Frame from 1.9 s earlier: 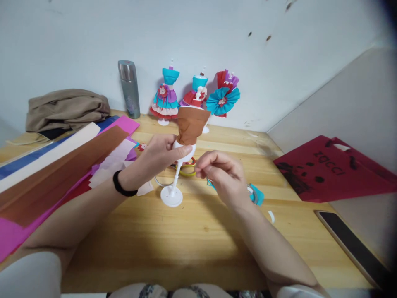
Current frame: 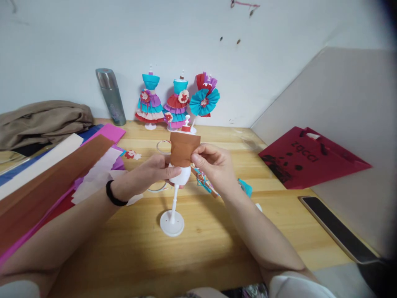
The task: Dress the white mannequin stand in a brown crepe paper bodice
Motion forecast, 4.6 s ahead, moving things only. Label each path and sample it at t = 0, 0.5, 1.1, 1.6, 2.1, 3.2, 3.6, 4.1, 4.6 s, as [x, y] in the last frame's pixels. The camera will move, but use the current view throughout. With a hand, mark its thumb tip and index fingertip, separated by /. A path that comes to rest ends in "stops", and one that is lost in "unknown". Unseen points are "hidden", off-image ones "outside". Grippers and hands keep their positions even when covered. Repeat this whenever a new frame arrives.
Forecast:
white mannequin stand: [179, 180] [178, 176] [178, 175] [180, 176] [180, 176] [177, 172] [177, 175] [179, 178] [176, 178]
left hand: [185, 170]/[184, 180] [183, 168]/[183, 174] [187, 170]/[183, 179] [187, 171]/[185, 177] [187, 170]/[185, 178] [185, 167]/[180, 173] [185, 166]/[182, 173] [179, 166]/[187, 174] [177, 163]/[186, 172]
right hand: [187, 155]/[191, 160] [192, 154]/[193, 161] [195, 154]/[195, 160] [201, 151]/[201, 159] [202, 151]/[202, 161] [194, 159]/[195, 168] [192, 159]/[192, 164] [191, 159]/[190, 165] [187, 163]/[185, 164]

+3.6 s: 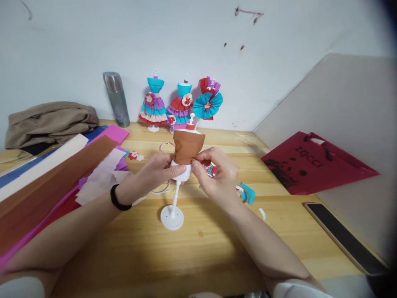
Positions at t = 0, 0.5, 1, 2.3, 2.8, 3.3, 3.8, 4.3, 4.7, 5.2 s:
left hand: [189, 168]/[185, 175] [184, 168]/[191, 176] [181, 165]/[190, 174] [191, 166]/[187, 171] [191, 166]/[187, 171] [192, 169]/[191, 170] [192, 167]/[189, 170] stops

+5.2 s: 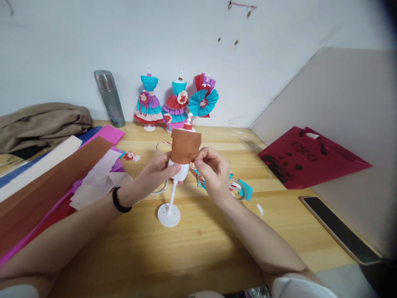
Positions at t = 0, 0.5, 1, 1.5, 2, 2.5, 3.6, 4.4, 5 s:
white mannequin stand: [178, 175] [179, 176] [167, 177] [170, 180] [169, 181] [170, 180] [175, 173] stops
brown crepe paper bodice: [185, 147] [183, 145] [174, 144] [178, 149] [179, 149] [180, 150] [182, 146] [187, 148] [187, 146]
left hand: [185, 166]/[185, 169] [180, 164]/[188, 168] [164, 157]/[184, 168] [166, 161]/[175, 184] [167, 160]/[178, 180] [168, 162]/[177, 183] [180, 163]/[183, 149] [187, 167]/[180, 138] [186, 167]/[173, 137]
right hand: [193, 161]/[197, 167] [194, 160]/[194, 165] [189, 162]/[191, 169] [187, 168]/[180, 169] [186, 175]/[173, 172] [190, 173]/[176, 171] [185, 160]/[189, 164] [189, 163]/[192, 165] [188, 159]/[193, 163]

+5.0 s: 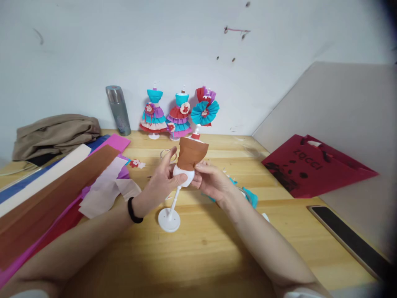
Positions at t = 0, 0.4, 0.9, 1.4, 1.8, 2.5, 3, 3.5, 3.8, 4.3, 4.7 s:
white mannequin stand: [182, 178] [178, 175] [178, 174] [182, 178] [178, 182] [177, 184] [180, 184] [178, 186] stops
brown crepe paper bodice: [191, 154] [186, 149] [182, 149] [179, 148] [175, 153] [174, 154] [175, 152] [173, 155] stops
left hand: [191, 173]/[178, 145] [186, 170]/[173, 146] [187, 172]/[173, 147] [169, 159]/[172, 157] [166, 160]/[167, 165] [163, 161]/[162, 171] [164, 163]/[167, 170] [162, 165]/[158, 176] [163, 165]/[158, 176] [163, 164]/[163, 174] [164, 165]/[160, 178]
right hand: [193, 166]/[197, 170] [189, 164]/[192, 166] [184, 167]/[185, 165] [186, 165]/[183, 170] [182, 170]/[180, 174] [180, 171]/[178, 175] [182, 171]/[179, 176] [180, 173]/[177, 179] stops

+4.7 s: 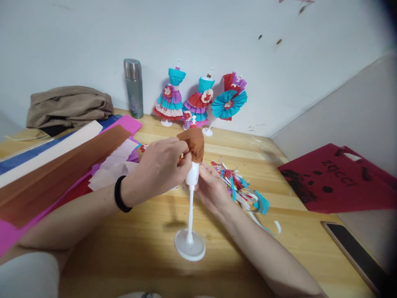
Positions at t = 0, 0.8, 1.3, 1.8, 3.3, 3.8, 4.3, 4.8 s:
white mannequin stand: [192, 178] [192, 176] [192, 176] [191, 176] [190, 175] [191, 171] [194, 169] [194, 168]
brown crepe paper bodice: [194, 145] [196, 143] [197, 143] [196, 143] [195, 144] [200, 143] [204, 141] [206, 140]
left hand: [182, 154]/[177, 167] [184, 148]/[183, 160] [186, 146]/[183, 158] [183, 150]/[183, 158] [186, 153]/[178, 159] [189, 151]/[185, 157] [197, 156]/[196, 161] [195, 153]/[196, 157]
right hand: [198, 165]/[194, 172] [199, 163]/[192, 166] [200, 164]/[193, 168] [199, 163]/[192, 166] [199, 163]/[191, 166] [202, 163]/[196, 159] [203, 162]/[200, 158] [205, 161]/[200, 156]

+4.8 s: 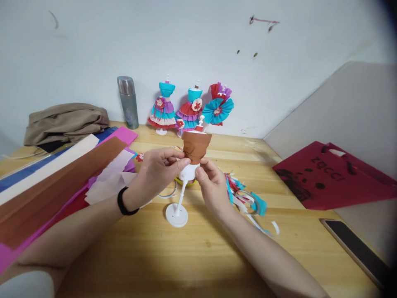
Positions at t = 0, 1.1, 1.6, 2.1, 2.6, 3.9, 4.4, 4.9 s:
left hand: [186, 160]/[188, 164] [177, 157]/[176, 165] [176, 155]/[172, 164] [183, 158]/[185, 163] [179, 157]/[178, 167] [178, 153]/[177, 156] [176, 155]/[175, 163] [176, 153]/[175, 160]

